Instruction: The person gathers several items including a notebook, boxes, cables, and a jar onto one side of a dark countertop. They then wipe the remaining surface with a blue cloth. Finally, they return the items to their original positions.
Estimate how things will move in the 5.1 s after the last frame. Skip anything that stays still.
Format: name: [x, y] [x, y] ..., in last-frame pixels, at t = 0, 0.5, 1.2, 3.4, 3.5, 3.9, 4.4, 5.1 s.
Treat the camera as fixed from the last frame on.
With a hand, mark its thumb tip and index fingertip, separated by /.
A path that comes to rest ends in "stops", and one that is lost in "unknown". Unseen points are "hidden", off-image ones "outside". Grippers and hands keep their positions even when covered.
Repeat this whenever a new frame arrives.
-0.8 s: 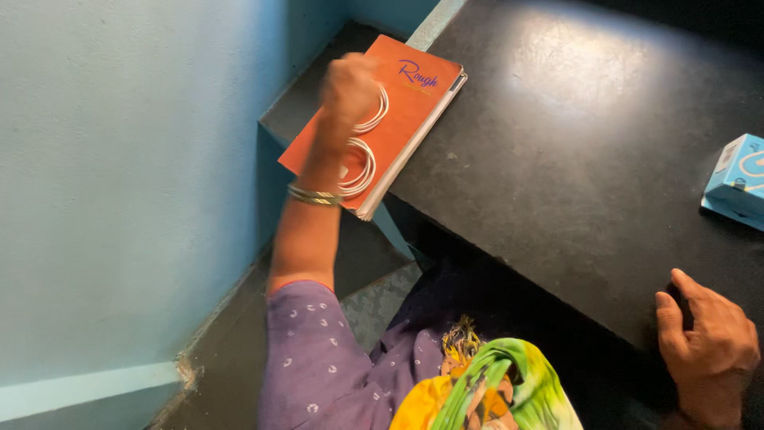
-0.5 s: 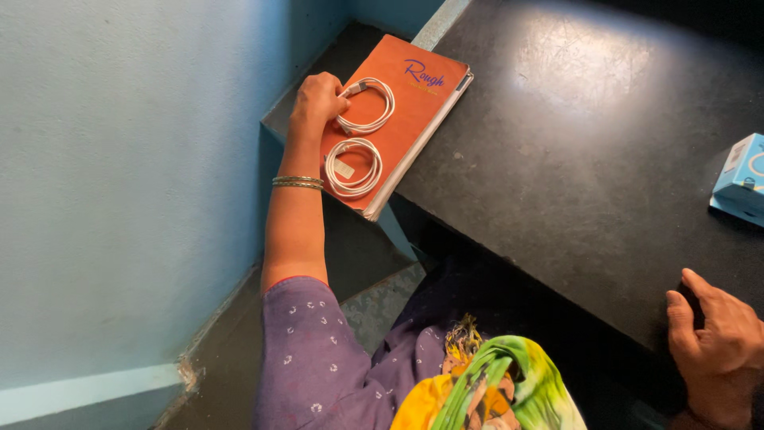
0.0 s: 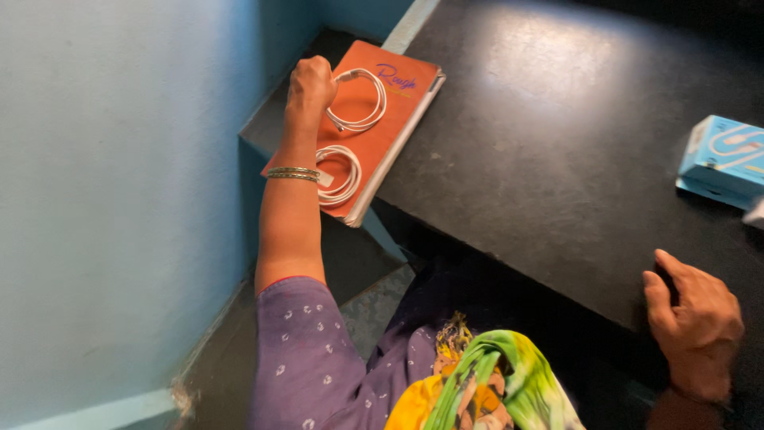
coiled white cable: [356, 99] [665, 240] outside hidden outside stops
coiled white cable: [333, 176] [333, 176] [333, 176] [436, 165] [526, 192] [728, 293] [734, 289] [732, 288]
left hand: [336, 77]/[327, 75] [658, 181]/[651, 185] outside [431, 137]/[426, 134] [525, 157]/[522, 156] [750, 256]/[734, 259] [702, 244]/[694, 239] [700, 256]/[708, 252]
right hand: [650, 273]/[665, 263] outside outside unknown

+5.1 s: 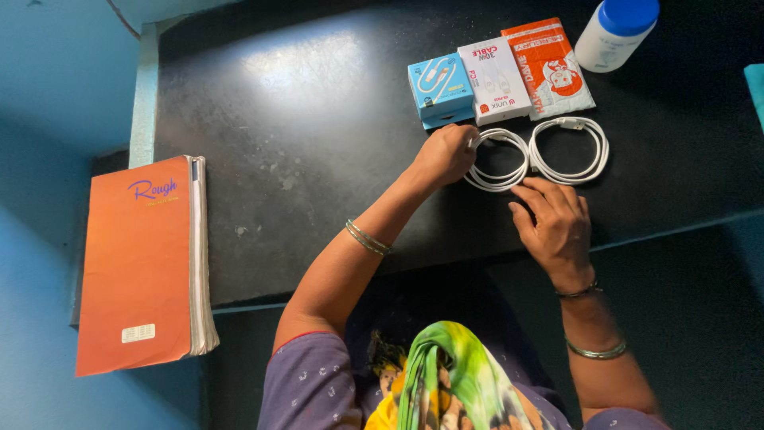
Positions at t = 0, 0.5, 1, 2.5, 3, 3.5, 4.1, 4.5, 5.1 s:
coiled white cable: [497, 160] [499, 152] [504, 145] [501, 137] stops
orange notebook: [141, 263] [141, 263] [141, 263] [106, 227] [135, 199] [134, 200] [335, 138] [353, 125] [368, 121]
left hand: [469, 150]/[472, 143] [475, 149]/[483, 127] [470, 166]/[476, 129] [43, 297]/[20, 288] [78, 264]/[78, 249] [109, 272]/[115, 258] [289, 167]/[295, 183] [315, 163]/[316, 174] [327, 158]/[328, 164]
right hand: [512, 205]/[515, 190] [505, 209]/[511, 182] [514, 199]/[518, 176] [199, 261]/[185, 225] [220, 261]/[212, 229] [228, 257]/[224, 230] [383, 183]/[377, 175] [413, 169]/[402, 155] [433, 168]/[440, 146]

